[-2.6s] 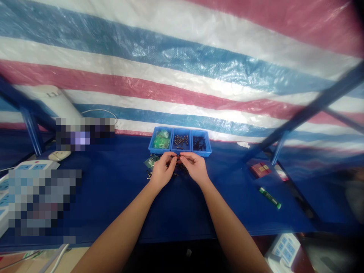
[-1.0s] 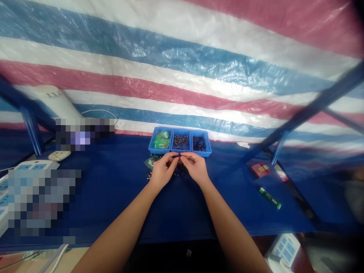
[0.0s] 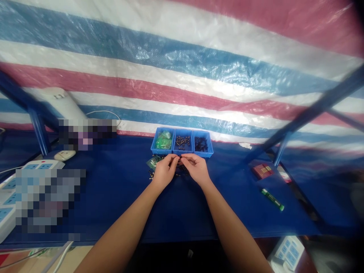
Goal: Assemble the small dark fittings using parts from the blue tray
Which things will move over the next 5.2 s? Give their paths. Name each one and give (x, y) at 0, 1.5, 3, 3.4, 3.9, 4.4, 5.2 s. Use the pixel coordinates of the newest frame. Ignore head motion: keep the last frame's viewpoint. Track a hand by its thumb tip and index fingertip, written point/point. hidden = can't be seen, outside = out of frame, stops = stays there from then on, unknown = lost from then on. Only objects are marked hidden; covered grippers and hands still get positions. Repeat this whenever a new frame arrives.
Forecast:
small dark fitting: (180, 157) (182, 155) (194, 151) hidden hidden hidden hidden
small dark fitting: hidden hidden hidden (189, 161) (182, 158) stops
right hand: (183, 159)/(181, 156) (185, 157)/(183, 157) (196, 152)/(195, 149) (192, 163)/(189, 162) (186, 160)/(182, 160) stops

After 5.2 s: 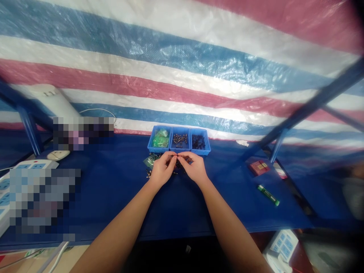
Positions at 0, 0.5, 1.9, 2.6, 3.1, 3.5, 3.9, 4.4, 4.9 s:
small dark fitting: (177, 155) (177, 155) (178, 154) (178, 155) (179, 155) (178, 154) (190, 150) hidden hidden
right hand: (181, 158)/(178, 156) (181, 158)/(178, 155) (180, 158)/(178, 155) (181, 156)/(178, 155) (182, 155)/(180, 154) (183, 154)/(181, 154) (192, 149)/(191, 151) (189, 155)/(187, 155) (184, 163)/(183, 162)

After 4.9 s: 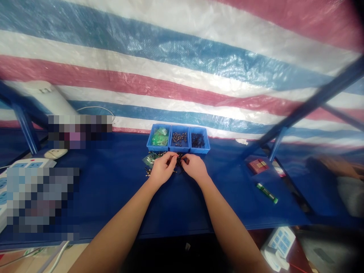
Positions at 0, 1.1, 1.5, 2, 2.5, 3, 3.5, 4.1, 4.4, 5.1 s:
right hand: (183, 161)/(182, 161) (183, 161)/(180, 160) (181, 162)/(180, 159) (184, 157)/(181, 155) (182, 157)/(179, 154) stops

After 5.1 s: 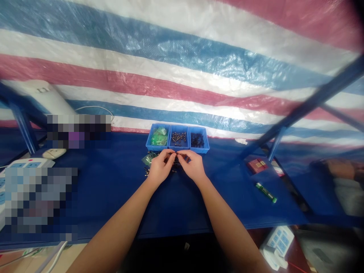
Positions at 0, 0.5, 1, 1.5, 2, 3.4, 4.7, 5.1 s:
small dark fitting: (176, 152) (176, 153) (176, 153) (176, 153) (175, 153) (191, 149) hidden hidden
right hand: (180, 156)/(177, 153) (181, 156)/(177, 153) (181, 156)/(177, 152) (180, 157)/(177, 153) (179, 157)/(176, 154) (193, 147)/(192, 147) (184, 161)/(182, 161) (182, 157)/(179, 157)

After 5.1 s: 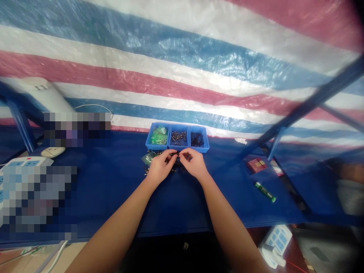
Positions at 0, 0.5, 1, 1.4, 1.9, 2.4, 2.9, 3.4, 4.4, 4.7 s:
small dark fitting: (179, 153) (178, 152) (177, 153) (177, 152) (177, 152) (177, 153) (177, 153) (177, 153) (205, 142) hidden
right hand: (182, 156)/(180, 155) (182, 155)/(179, 153) (181, 155)/(178, 150) (181, 155)/(178, 152) (181, 155)/(178, 152) (181, 155)/(177, 152) (181, 154)/(178, 150) (179, 155)/(178, 150) (208, 141)/(207, 140) (199, 143)/(200, 138)

